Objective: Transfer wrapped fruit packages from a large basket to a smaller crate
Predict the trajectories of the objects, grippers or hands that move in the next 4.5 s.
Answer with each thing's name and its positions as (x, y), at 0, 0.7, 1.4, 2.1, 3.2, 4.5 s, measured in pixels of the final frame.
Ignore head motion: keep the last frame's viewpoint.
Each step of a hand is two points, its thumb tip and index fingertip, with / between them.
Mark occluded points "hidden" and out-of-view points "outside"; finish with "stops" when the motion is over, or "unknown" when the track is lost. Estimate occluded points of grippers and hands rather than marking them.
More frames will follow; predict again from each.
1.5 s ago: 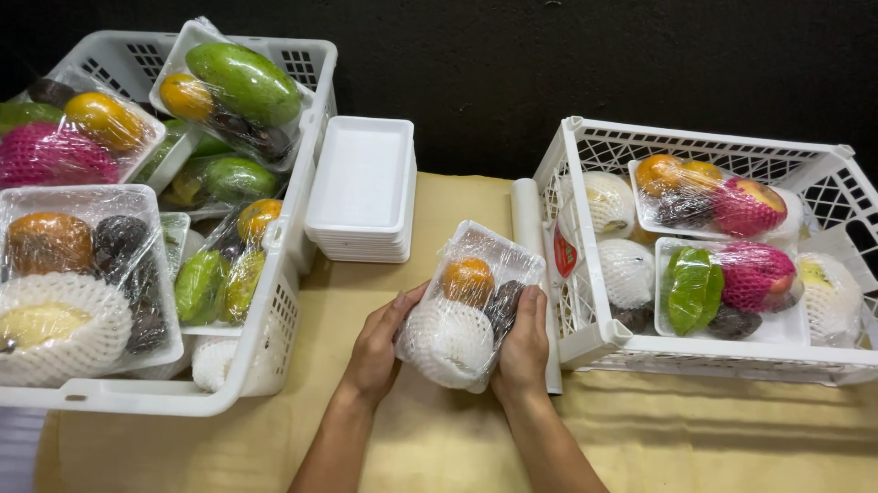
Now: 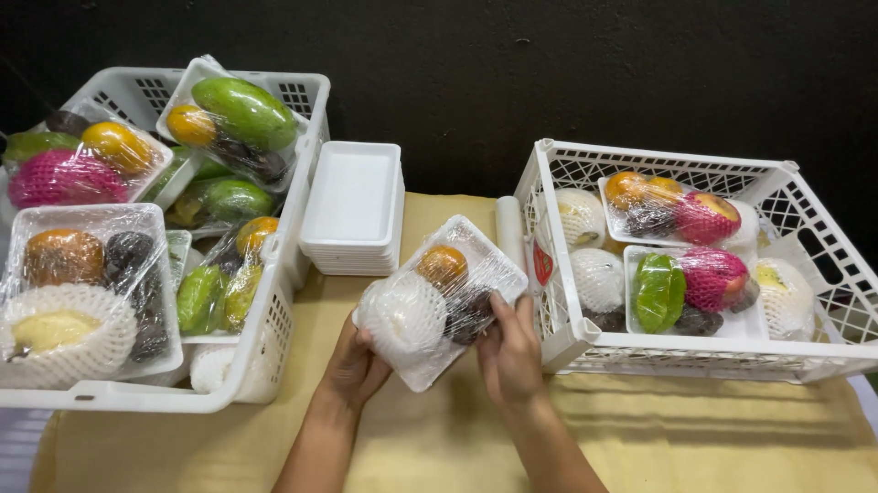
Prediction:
wrapped tray with white-netted fruit, orange and dark fruit: (439, 303) (509, 314) (729, 226) (815, 207) (806, 216) (795, 213)
left hand: (372, 327)/(399, 274) (417, 284)/(462, 264) (686, 193)/(637, 180) (747, 181)/(751, 159) (753, 191)/(763, 167) (749, 205)/(736, 200)
right hand: (497, 292)/(499, 283) (565, 292)/(581, 235) (803, 221)/(810, 206) outside (837, 258)/(859, 257) (843, 257)/(862, 255)

